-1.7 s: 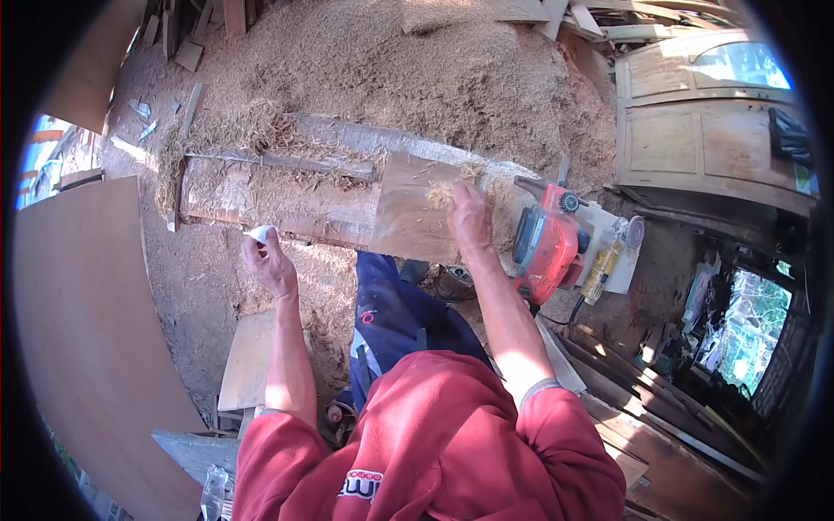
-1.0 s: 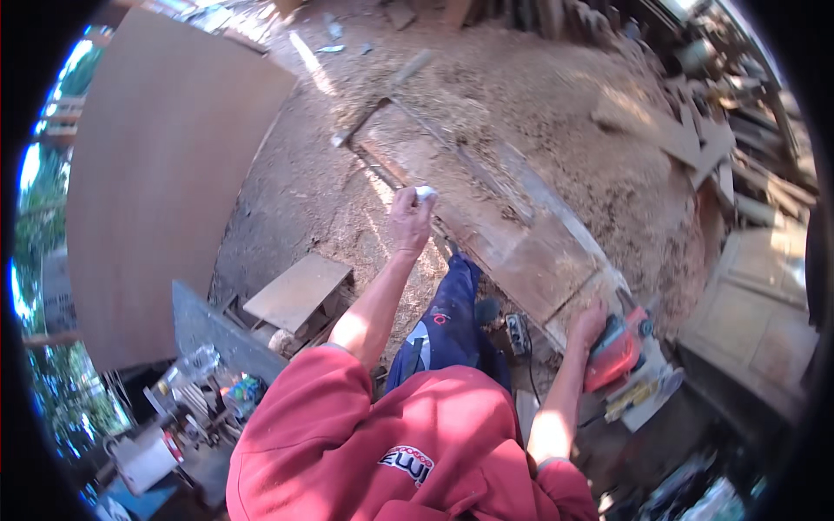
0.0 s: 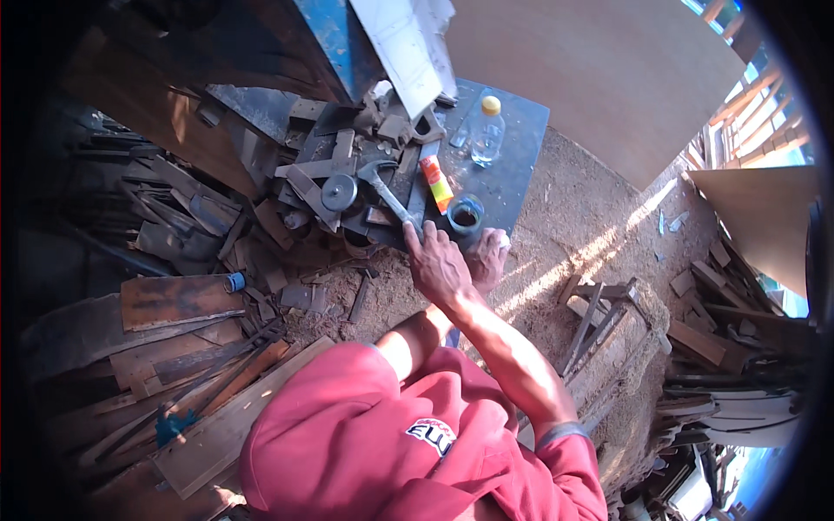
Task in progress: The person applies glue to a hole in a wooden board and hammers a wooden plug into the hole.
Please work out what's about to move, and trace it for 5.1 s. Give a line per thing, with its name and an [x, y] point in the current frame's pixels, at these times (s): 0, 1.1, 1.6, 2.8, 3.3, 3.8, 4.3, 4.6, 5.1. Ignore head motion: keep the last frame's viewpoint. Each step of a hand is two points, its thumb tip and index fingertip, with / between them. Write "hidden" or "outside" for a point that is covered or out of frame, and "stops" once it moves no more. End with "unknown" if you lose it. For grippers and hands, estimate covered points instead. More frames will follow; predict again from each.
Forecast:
claw hammer: [384, 191] [391, 204] [435, 294] [514, 463] [525, 466] [510, 467] [509, 467] [517, 468] [520, 460]
left hand: [507, 247]/[501, 233] [505, 243]/[496, 214] [485, 276]/[476, 241] [509, 428]/[534, 431] unknown
right hand: [417, 252]/[408, 222] [395, 260]/[407, 232] [446, 368]/[431, 344] [497, 452]/[500, 461] [508, 452]/[513, 465] [493, 454]/[495, 464] [494, 455]/[496, 465] [499, 454]/[500, 463] [502, 448]/[506, 459]

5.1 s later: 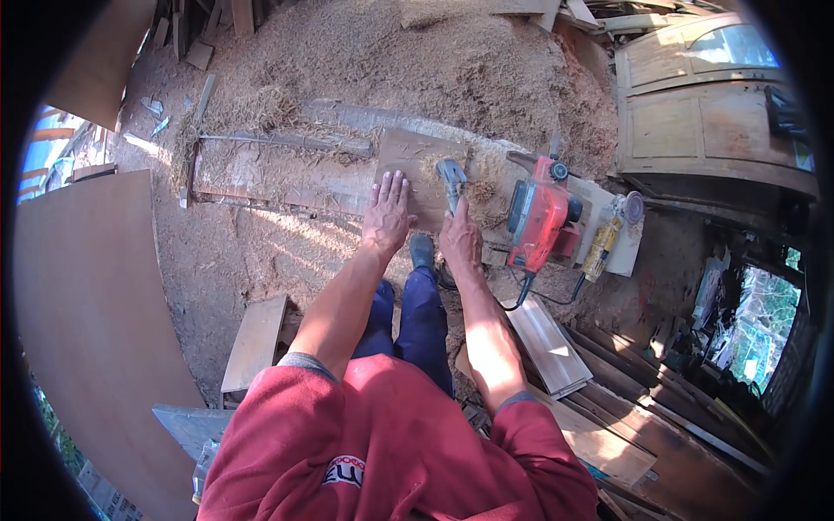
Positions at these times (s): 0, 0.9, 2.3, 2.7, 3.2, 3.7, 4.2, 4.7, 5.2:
claw hammer: [452, 186] [421, 197] [471, 206] [466, 199] [458, 193] [448, 184] [443, 181] [462, 191] [464, 198]
right hand: [448, 215]/[464, 196] [473, 192]/[477, 179] [460, 231]/[470, 217] [460, 226]/[468, 214] [447, 218]/[456, 206] [438, 214]/[445, 209] [433, 213]/[441, 211] [448, 224]/[456, 223] [454, 226]/[461, 230]

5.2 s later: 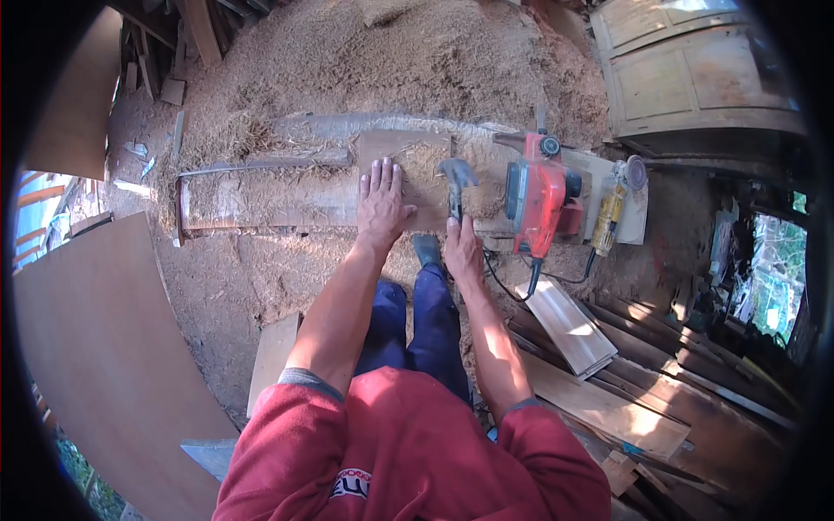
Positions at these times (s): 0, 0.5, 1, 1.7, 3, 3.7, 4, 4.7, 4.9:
claw hammer: [456, 189] [440, 182] [427, 169] [453, 193] [444, 177] [424, 174] [443, 177] [482, 185] [475, 183]
right hand: [451, 220]/[459, 222] [434, 212]/[444, 215] [423, 198]/[435, 201] [441, 219]/[450, 223] [434, 209]/[444, 211] [425, 205]/[434, 211] [437, 210]/[447, 215] [468, 220]/[484, 206] [465, 223]/[480, 202]

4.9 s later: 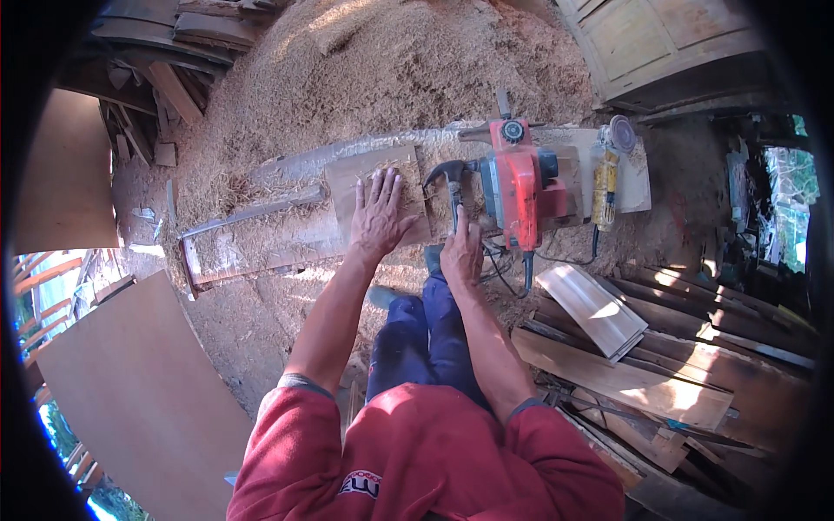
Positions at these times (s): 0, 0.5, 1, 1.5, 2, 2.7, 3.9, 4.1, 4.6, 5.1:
square brown wooden board: [378, 199] [368, 213] [334, 205] [363, 255] [366, 228] [375, 230] [378, 231] [370, 239] [365, 240] [364, 236]
left hand: [415, 216]/[397, 175] [378, 257]/[377, 216] [312, 251]/[313, 235] [312, 266]/[316, 257] [345, 210]/[328, 205] [389, 222]/[391, 197] [386, 257]/[387, 255] [367, 268]/[369, 266] [357, 267]/[364, 265] [362, 263]/[369, 260]
right hand: [452, 234]/[462, 210] [401, 239]/[410, 218] [424, 217]/[421, 200] [432, 214]/[425, 196] [406, 219]/[387, 199] [436, 219]/[432, 199] [458, 217]/[455, 195] [451, 204]/[450, 187] [443, 200]/[436, 192] [404, 200]/[400, 187]

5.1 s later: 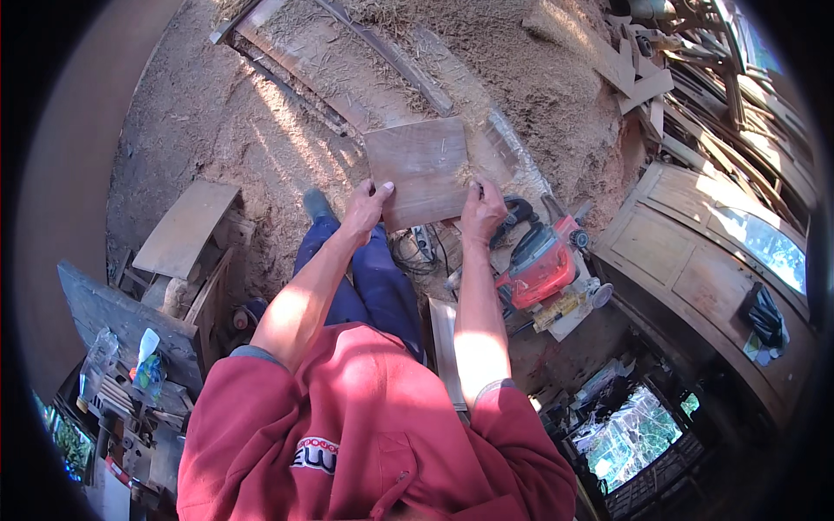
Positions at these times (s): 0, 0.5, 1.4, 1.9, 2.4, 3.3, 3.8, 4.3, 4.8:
square brown wooden board: [418, 172] [416, 173] [415, 174] [416, 174] [415, 174] [414, 175] [416, 171] [437, 171] [437, 171]
left hand: [390, 186]/[390, 187] [389, 187]/[388, 190] [388, 188]/[386, 190] [388, 188]/[387, 189] [388, 189]/[387, 190] [387, 190]/[386, 190] [397, 187]/[393, 193] [422, 200]/[416, 198] [329, 261]/[327, 246]
right hand: [473, 186]/[480, 175] [444, 200]/[465, 178] [442, 201]/[467, 173] [440, 210]/[464, 184] [442, 204]/[466, 176] [454, 189]/[475, 174] [466, 172]/[477, 165] [223, 262]/[197, 233] [153, 349]/[142, 337]

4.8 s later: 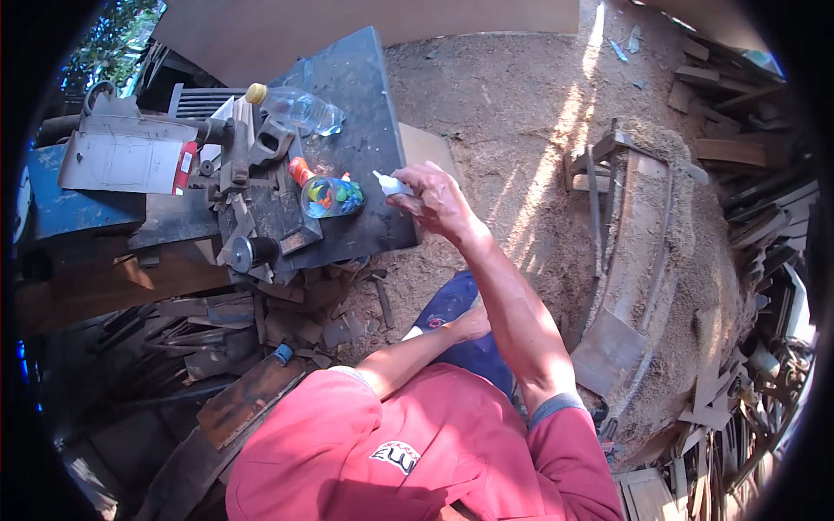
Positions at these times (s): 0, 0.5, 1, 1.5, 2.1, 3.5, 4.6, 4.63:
small white glue bottle: [394, 186] [741, 281] [606, 409] [604, 393] stops
left hand: [505, 320]/[509, 310] [583, 250]/[578, 251] [613, 223]/[591, 228] stops
right hand: [391, 199]/[395, 182] [738, 290]/[737, 258] [602, 404]/[606, 403] [602, 388]/[603, 390] [605, 389]/[609, 391] stops

